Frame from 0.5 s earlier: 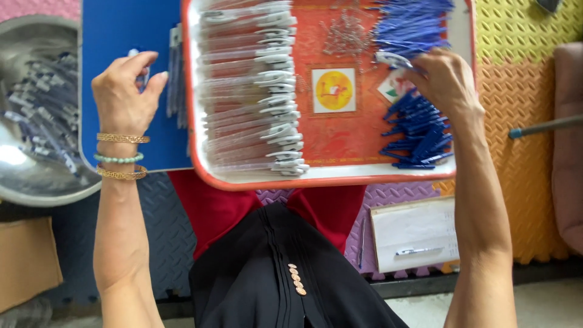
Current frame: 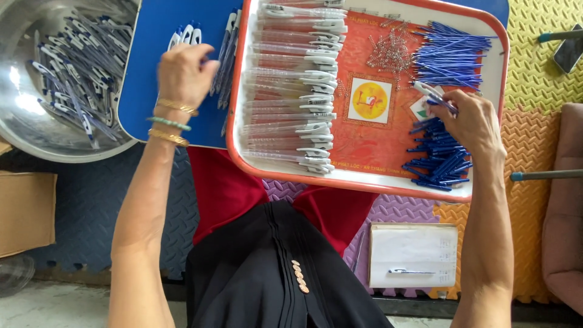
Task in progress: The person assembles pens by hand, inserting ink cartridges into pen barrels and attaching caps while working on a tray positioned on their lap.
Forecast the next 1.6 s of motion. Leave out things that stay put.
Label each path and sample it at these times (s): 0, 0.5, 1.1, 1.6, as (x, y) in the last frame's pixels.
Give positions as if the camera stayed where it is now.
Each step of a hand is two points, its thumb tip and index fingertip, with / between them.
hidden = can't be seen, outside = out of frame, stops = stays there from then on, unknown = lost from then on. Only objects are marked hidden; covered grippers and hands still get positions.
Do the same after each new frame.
clear blue pen with white clip: (435, 97) (468, 107) (377, 122) (388, 127)
clear blue pen with white clip: (224, 50) (229, 38) (295, 107) (311, 120)
left hand: (214, 61)/(214, 49) (227, 58)/(224, 49) (295, 118)/(308, 103) (311, 130)/(321, 106)
right hand: (434, 108)/(442, 99) (460, 110)/(436, 130) (330, 118)/(345, 111) (333, 118)/(351, 116)

